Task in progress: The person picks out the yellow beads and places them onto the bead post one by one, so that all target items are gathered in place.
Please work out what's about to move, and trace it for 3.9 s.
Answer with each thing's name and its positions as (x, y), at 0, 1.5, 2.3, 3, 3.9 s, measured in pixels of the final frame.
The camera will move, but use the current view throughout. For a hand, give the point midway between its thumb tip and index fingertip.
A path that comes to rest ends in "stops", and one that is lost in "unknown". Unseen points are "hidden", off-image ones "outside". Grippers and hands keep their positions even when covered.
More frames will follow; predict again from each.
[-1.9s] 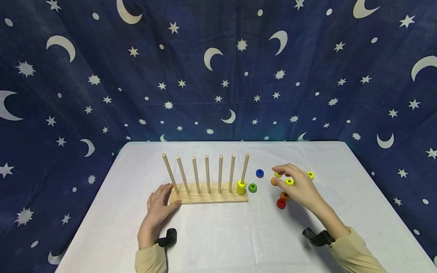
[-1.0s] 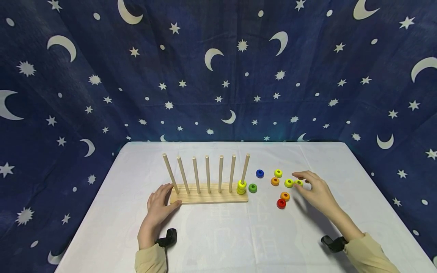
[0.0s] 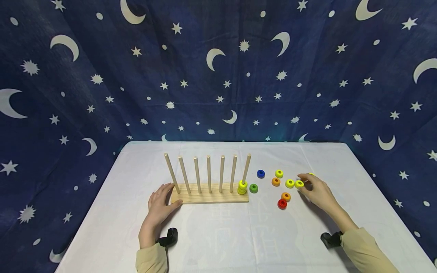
yellow bead: (299, 184) (300, 184) (299, 180) (294, 176) (285, 169)
right hand: (301, 183) (302, 184) (302, 181) (297, 176) (287, 170)

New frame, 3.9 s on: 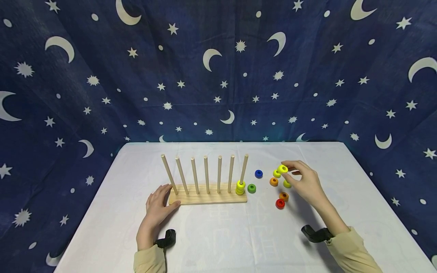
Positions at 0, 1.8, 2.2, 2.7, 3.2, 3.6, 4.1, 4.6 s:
yellow bead: (283, 169) (251, 153) (248, 153) (247, 154) (246, 156) (246, 157) (242, 182) (242, 182)
right hand: (285, 169) (252, 153) (249, 153) (248, 154) (247, 156) (246, 157) (249, 159) (256, 165)

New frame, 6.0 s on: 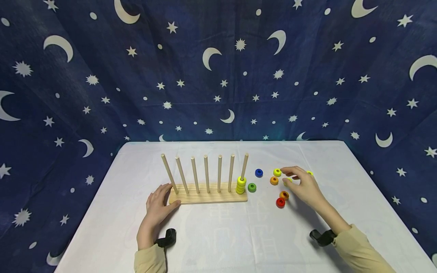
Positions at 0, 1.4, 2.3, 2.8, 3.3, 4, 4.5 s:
yellow bead: (290, 180) (288, 182) (288, 182) (288, 180) (288, 177) (283, 172) (278, 168)
right hand: (285, 175) (290, 181) (290, 182) (290, 180) (291, 178) (285, 172) (279, 168)

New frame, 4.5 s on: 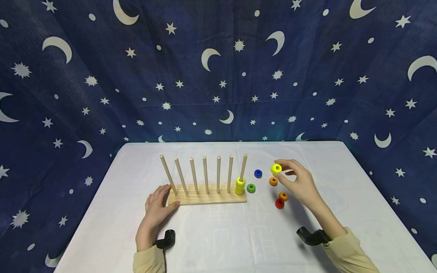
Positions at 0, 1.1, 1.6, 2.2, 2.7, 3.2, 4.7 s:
yellow bead: (277, 168) (260, 159) (253, 155) (247, 153) (246, 153) (246, 156) (241, 178)
right hand: (278, 169) (261, 159) (253, 155) (248, 153) (247, 154) (246, 156) (255, 169)

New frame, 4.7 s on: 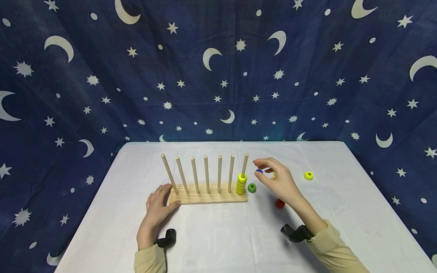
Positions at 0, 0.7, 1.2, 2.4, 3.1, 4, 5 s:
right hand: (256, 168) (274, 173) (287, 176) (311, 174) stops

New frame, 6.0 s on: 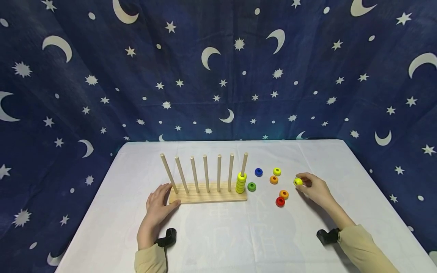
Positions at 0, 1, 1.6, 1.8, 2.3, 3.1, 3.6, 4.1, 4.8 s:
yellow bead: (298, 182) (295, 178) (288, 172) (286, 170) (279, 163) (267, 155) (255, 152) (250, 151) (246, 155)
right hand: (300, 182) (295, 176) (289, 169) (285, 169) (280, 163) (266, 155) (255, 153) (250, 152) (245, 156)

